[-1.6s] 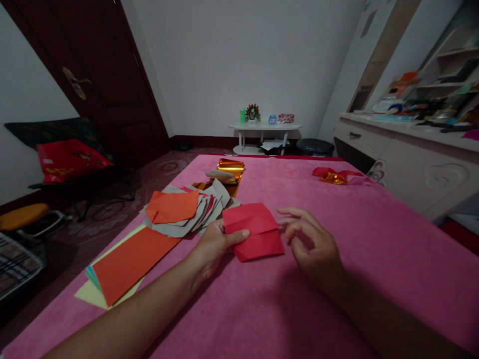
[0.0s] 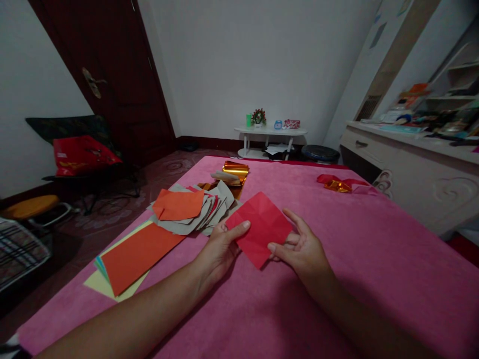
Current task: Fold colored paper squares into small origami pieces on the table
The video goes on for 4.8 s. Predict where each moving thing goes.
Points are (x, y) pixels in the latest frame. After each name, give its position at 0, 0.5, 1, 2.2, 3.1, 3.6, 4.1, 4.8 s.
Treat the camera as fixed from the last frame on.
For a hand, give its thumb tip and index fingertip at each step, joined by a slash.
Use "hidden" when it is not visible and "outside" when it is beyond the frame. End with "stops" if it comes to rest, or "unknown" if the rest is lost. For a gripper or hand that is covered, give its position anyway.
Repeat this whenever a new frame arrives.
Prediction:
red paper square: (259, 229) (268, 266) (263, 244) (267, 246) (264, 235) stops
left hand: (252, 223)/(251, 212) (270, 255)/(265, 252) (255, 234)/(250, 215) (251, 235)/(258, 235) (249, 264)/(256, 240) (253, 234)/(239, 250) (257, 237)/(240, 252) (252, 234)/(246, 240)
right hand: (268, 242)/(284, 212) (281, 229)/(274, 230) (281, 232)/(284, 238) (291, 243)/(282, 242) (283, 248)/(284, 255) (279, 237)/(291, 251) (279, 243)/(291, 253) (283, 241)/(291, 250)

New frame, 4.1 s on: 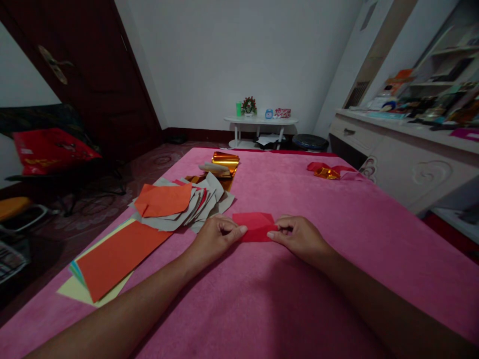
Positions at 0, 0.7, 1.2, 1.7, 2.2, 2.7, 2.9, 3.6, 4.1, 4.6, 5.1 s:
red paper square: (255, 227) (254, 227) (254, 228) (253, 227) (254, 226) (257, 227) (257, 231) (258, 234) (266, 238) (267, 232) (254, 210)
left hand: (247, 229)/(230, 245) (242, 225)/(236, 231) (239, 234)/(242, 238) (237, 230)/(234, 235) (246, 236)/(235, 217) (238, 220)/(238, 221) (233, 218)/(236, 224) (237, 224)/(244, 221) (244, 235)/(254, 233) (242, 236)/(251, 232) (241, 208)/(228, 206)
right hand: (270, 233)/(282, 242) (274, 231)/(282, 239) (274, 237)/(284, 243) (275, 231)/(282, 240) (273, 233)/(277, 228) (283, 224)/(280, 232) (289, 226)/(285, 237) (290, 229)/(281, 235) (294, 222)/(286, 223) (294, 222)/(287, 223) (278, 224)/(282, 228)

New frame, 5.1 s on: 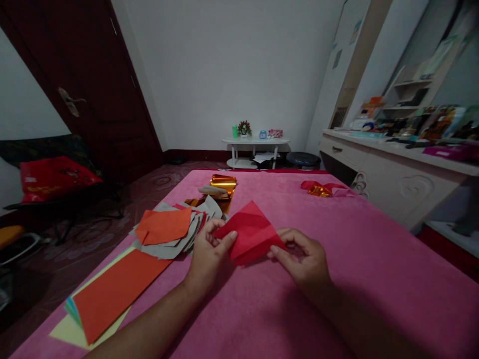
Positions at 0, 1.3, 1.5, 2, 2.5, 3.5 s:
red paper square: (251, 233) (238, 252) (238, 246) (248, 243) (258, 238) (259, 234)
left hand: (238, 232)/(227, 230) (232, 227)/(223, 217) (230, 225)/(223, 217) (247, 241)/(247, 234) (248, 238)/(250, 253) (239, 232)/(237, 228)
right hand: (274, 247)/(277, 251) (265, 266)/(242, 254) (266, 264)/(243, 258) (262, 252)/(258, 252) (272, 236)/(272, 239) (273, 237)/(273, 241)

